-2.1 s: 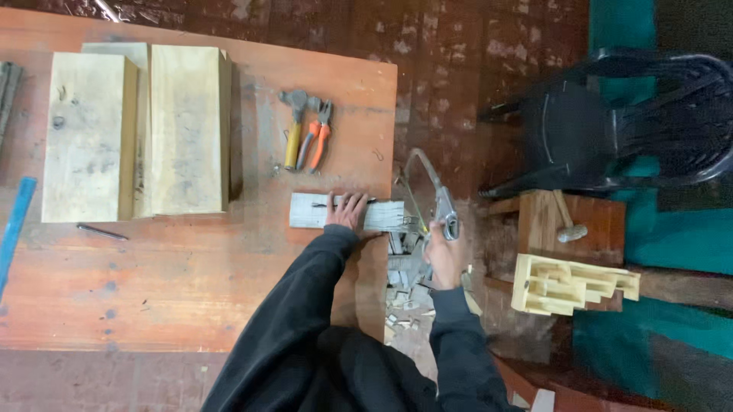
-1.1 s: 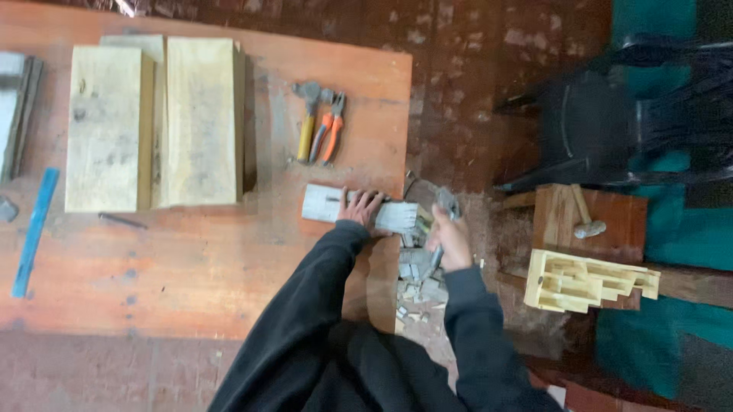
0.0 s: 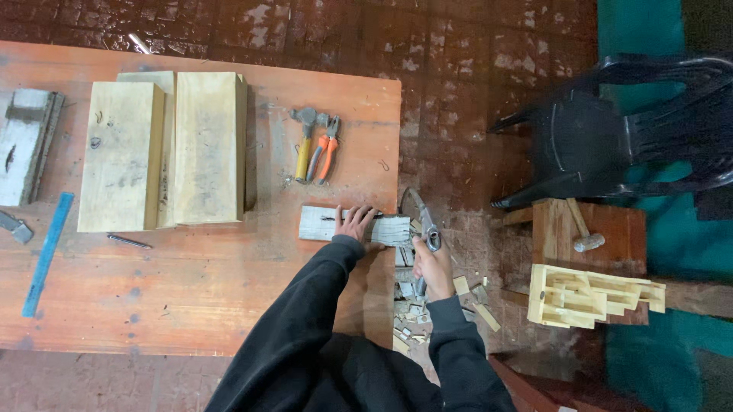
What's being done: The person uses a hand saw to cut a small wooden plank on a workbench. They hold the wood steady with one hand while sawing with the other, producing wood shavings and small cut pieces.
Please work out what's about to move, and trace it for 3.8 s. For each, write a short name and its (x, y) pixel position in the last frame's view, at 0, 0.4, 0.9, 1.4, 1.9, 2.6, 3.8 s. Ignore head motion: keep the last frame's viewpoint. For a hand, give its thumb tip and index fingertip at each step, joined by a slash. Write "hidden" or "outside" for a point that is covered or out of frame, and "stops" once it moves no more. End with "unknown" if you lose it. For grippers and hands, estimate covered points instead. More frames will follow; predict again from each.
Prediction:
metal hacksaw: (426, 227) (427, 229) (434, 225) (433, 229) (437, 229) (434, 205) (436, 211)
left hand: (383, 248)/(376, 211) (381, 248)/(376, 210) (379, 204)/(379, 201) (381, 219)/(377, 212) stops
right hand: (416, 239)/(420, 243) (415, 244)/(418, 248) (437, 259)/(426, 267) (436, 271)/(425, 302) (448, 262)/(435, 299) (440, 227)/(429, 255) (444, 236)/(425, 245)

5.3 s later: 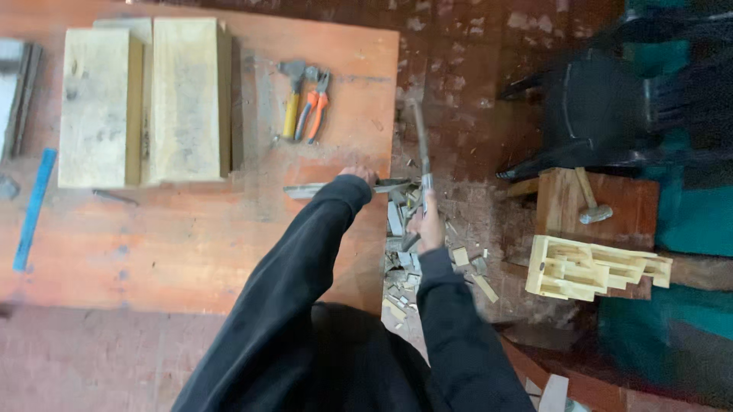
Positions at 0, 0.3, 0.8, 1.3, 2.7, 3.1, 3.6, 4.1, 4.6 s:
metal hacksaw: (424, 169) (428, 178) (424, 172) (429, 201) (427, 200) (429, 199) (426, 196) (431, 202) (430, 184)
right hand: (432, 188)/(419, 225) (421, 221)/(432, 197) (429, 197)/(414, 211) (440, 241)/(426, 277) (437, 236)/(423, 273) (438, 239)/(421, 272) (431, 235)/(414, 258) (445, 237)/(425, 276) (441, 219)/(425, 255)

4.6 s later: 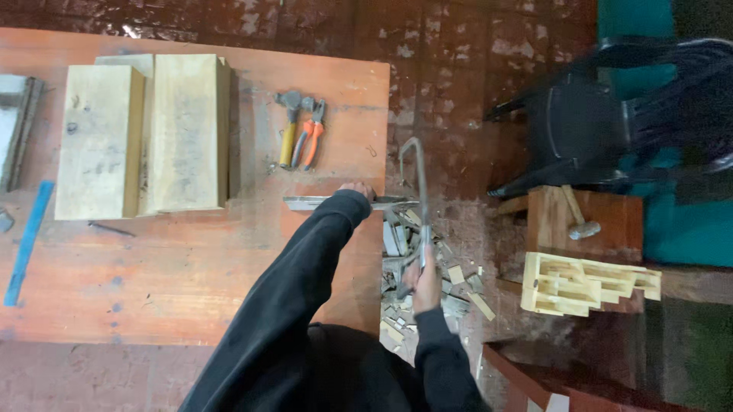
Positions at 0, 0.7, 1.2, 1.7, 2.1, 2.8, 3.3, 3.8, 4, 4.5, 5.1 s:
metal hacksaw: (421, 212) (420, 226) (421, 224) (419, 224) (419, 224) (417, 224) (418, 221) (422, 184) (426, 234) (417, 188) (425, 230)
right hand: (433, 246)/(420, 281) (432, 265)/(420, 302) (429, 267)/(424, 304) (428, 266)/(423, 303) (425, 266)/(421, 303) (429, 265)/(416, 301) (428, 258)/(415, 284) (431, 212)/(418, 245) (440, 278)/(429, 320) (423, 217)/(416, 243) (443, 267)/(431, 309)

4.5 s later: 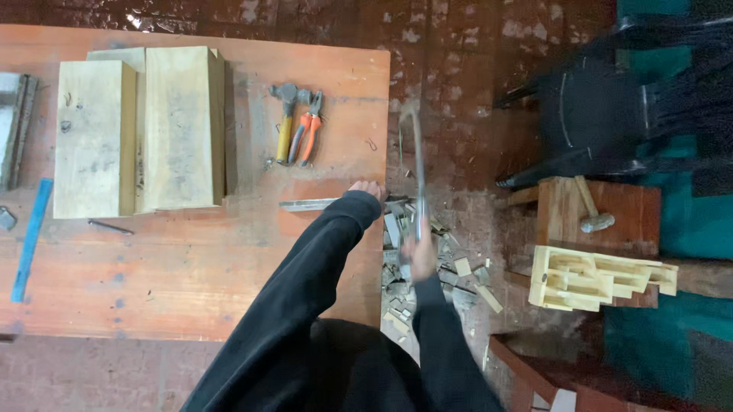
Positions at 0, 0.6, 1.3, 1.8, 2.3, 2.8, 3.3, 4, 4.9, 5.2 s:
metal hacksaw: (419, 183) (426, 229) (428, 222) (428, 220) (423, 181) (424, 196) (427, 220) (422, 213) (431, 228) (423, 210)
left hand: (386, 204)/(378, 193) (376, 194)/(376, 193) (387, 206)/(379, 196) (382, 200)/(381, 192) stops
right hand: (425, 214)/(418, 241) (445, 268)/(431, 311) (437, 244)/(415, 259) (443, 242)/(432, 285) (431, 205)/(415, 240) (429, 229)/(414, 231) (442, 259)/(430, 303) (425, 249)/(417, 278) (444, 267)/(432, 308) (429, 242)/(420, 275)

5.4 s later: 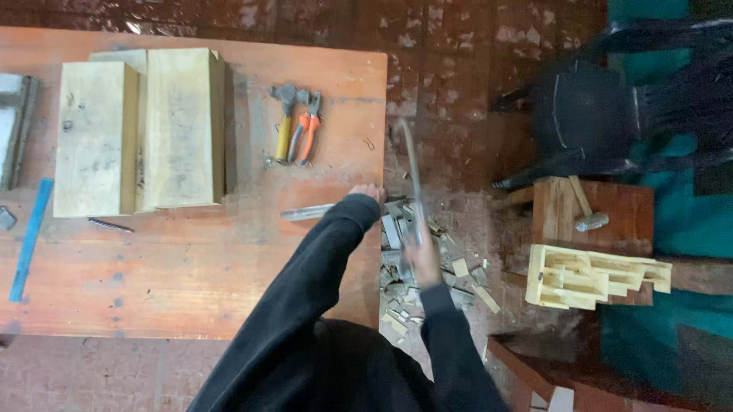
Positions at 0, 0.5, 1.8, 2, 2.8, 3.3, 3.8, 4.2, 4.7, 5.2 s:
metal hacksaw: (416, 192) (416, 189) (415, 191) (413, 210) (418, 223) (417, 219) (412, 205) (408, 194) (410, 182) (412, 185)
small white weathered plank: (342, 208) (343, 200) (342, 195) (342, 196) (342, 200) (340, 192) (342, 203) (339, 197) stops
left hand: (377, 200)/(377, 198) (378, 192)/(377, 190) (361, 216)/(357, 175) (360, 215)/(356, 175) (360, 221)/(359, 180) (356, 214)/(356, 171) (357, 228)/(359, 186) (362, 215)/(356, 177) stops
right hand: (420, 217)/(411, 234) (418, 217)/(412, 249) (406, 206)/(424, 205) (406, 240)/(415, 241) (412, 251)/(434, 250) (413, 247)/(412, 255) (406, 217)/(418, 216) (402, 209)/(415, 206) (400, 191)/(427, 200) (407, 194)/(402, 212)

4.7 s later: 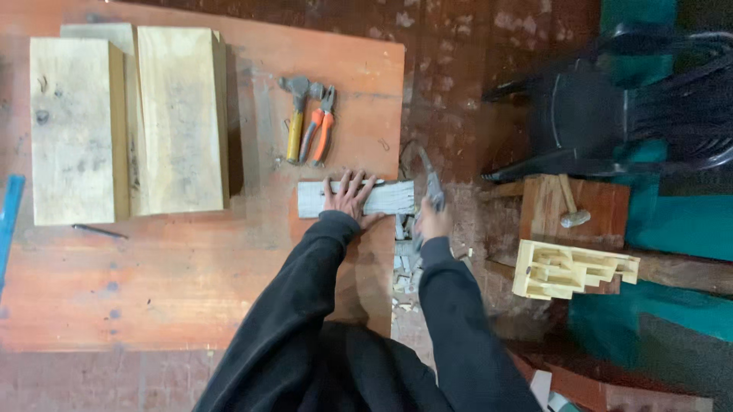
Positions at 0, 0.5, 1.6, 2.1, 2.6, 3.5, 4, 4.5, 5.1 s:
metal hacksaw: (431, 185) (433, 188) (431, 182) (446, 244) (447, 240) (452, 212) (445, 220) (438, 214) (428, 200)
small white weathered plank: (356, 198) (358, 198) (359, 198) (354, 199) (356, 197) (356, 194) (356, 193) (357, 190) (358, 180)
left hand: (380, 217)/(375, 177) (382, 217)/(376, 177) (383, 217)/(376, 179) (383, 219)/(374, 178) (379, 217)/(375, 177) (380, 214)/(375, 176) (379, 209)/(377, 176) (382, 211)/(376, 171) (386, 199)/(376, 160)
right hand: (422, 195)/(445, 202) (427, 197)/(422, 216) (429, 194)/(444, 189) (438, 274)/(434, 268) (444, 270)/(443, 282) (450, 224)/(450, 235) (443, 247)/(439, 255) (453, 267)/(430, 287) (428, 249)/(417, 278)

